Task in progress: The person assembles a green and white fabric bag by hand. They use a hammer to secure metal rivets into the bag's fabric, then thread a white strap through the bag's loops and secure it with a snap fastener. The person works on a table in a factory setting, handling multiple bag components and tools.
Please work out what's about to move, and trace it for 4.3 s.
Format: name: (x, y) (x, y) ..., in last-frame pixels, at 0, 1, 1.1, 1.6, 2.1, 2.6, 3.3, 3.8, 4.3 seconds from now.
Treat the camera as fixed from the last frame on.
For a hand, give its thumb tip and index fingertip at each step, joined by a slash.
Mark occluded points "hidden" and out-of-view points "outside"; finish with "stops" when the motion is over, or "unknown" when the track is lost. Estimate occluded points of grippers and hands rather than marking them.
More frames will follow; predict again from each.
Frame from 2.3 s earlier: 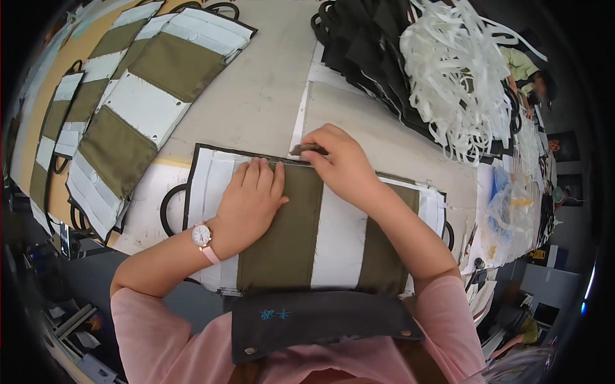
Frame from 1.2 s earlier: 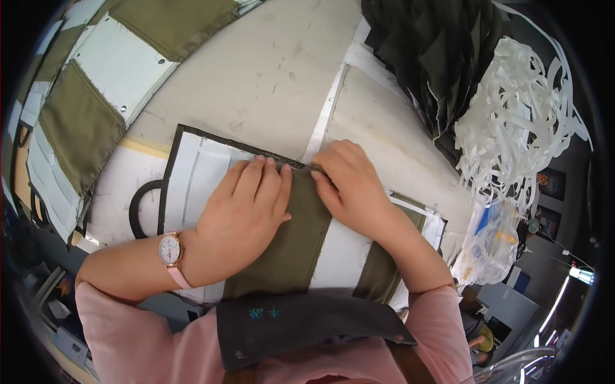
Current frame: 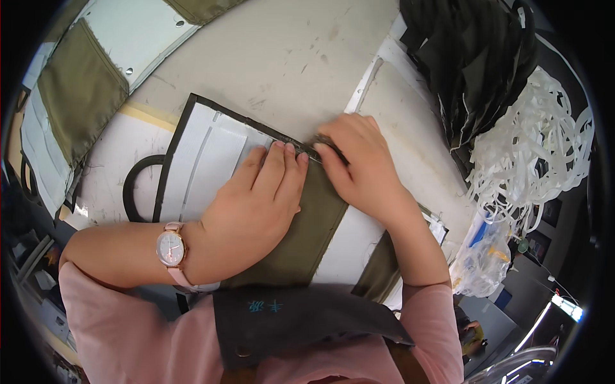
small dark metal hand tool: (324, 143) (325, 160) (319, 150) (294, 134) (318, 155) (302, 142) (347, 175) (335, 162) (283, 140)
left hand: (282, 207)/(298, 159) (279, 205)/(296, 159) (276, 204)/(294, 162) (273, 205)/(289, 166) (274, 206)/(289, 165) (272, 208)/(288, 168) (275, 207)/(294, 161) (273, 206)/(296, 154) (280, 208)/(292, 169)
right hand: (321, 152)/(319, 141) (319, 163)/(321, 155) (309, 155)/(311, 145) (296, 145)/(299, 140) (311, 156)/(317, 154) (300, 151)/(304, 144) (342, 177)/(342, 167) (341, 169)/(334, 157) (301, 139)/(291, 127)

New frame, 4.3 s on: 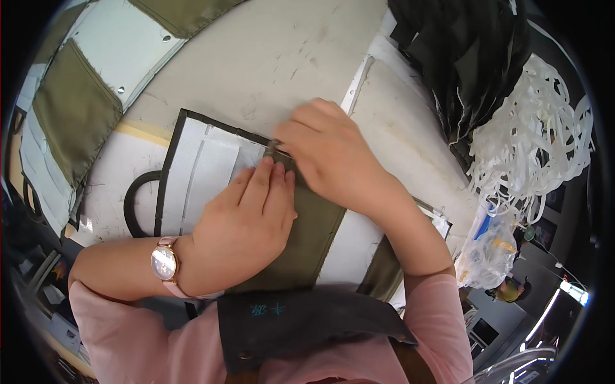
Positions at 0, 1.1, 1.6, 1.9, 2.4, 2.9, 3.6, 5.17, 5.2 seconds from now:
green and white fabric bag panel: (317, 233) (342, 257) (294, 250) (291, 237) (328, 247) (319, 223) (312, 218) (346, 262) (346, 263)
left hand: (279, 214)/(288, 175) (261, 159)/(261, 151) (218, 211)/(198, 196) (202, 199)/(184, 192) (269, 166)/(262, 156) (207, 143)/(198, 134) (210, 145)/(198, 144) (254, 179)/(250, 165) (263, 192)/(262, 175)
right hand: (294, 145)/(284, 134) (331, 248)/(328, 225) (331, 309)/(326, 299) (327, 300)/(320, 285) (320, 287)/(322, 272) (315, 291)/(318, 272) (318, 323)/(308, 302) (391, 214)/(401, 199) (380, 210)/(387, 196)

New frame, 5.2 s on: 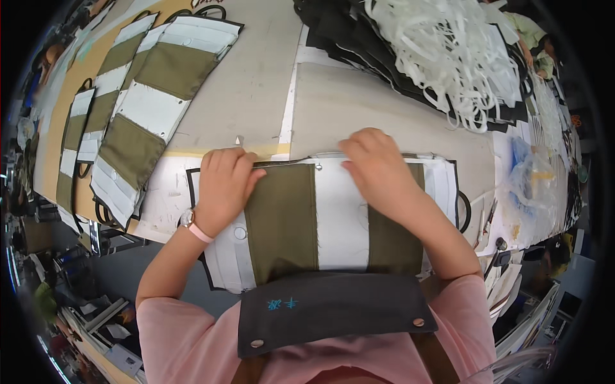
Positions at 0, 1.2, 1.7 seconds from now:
green and white fabric bag panel: (338, 219) (324, 209) (324, 208)
left hand: (257, 175)/(252, 162) (291, 223)/(288, 183) (289, 218)/(277, 174)
right hand: (352, 165)/(350, 150) (306, 174)/(299, 161) (306, 178)/(297, 166)

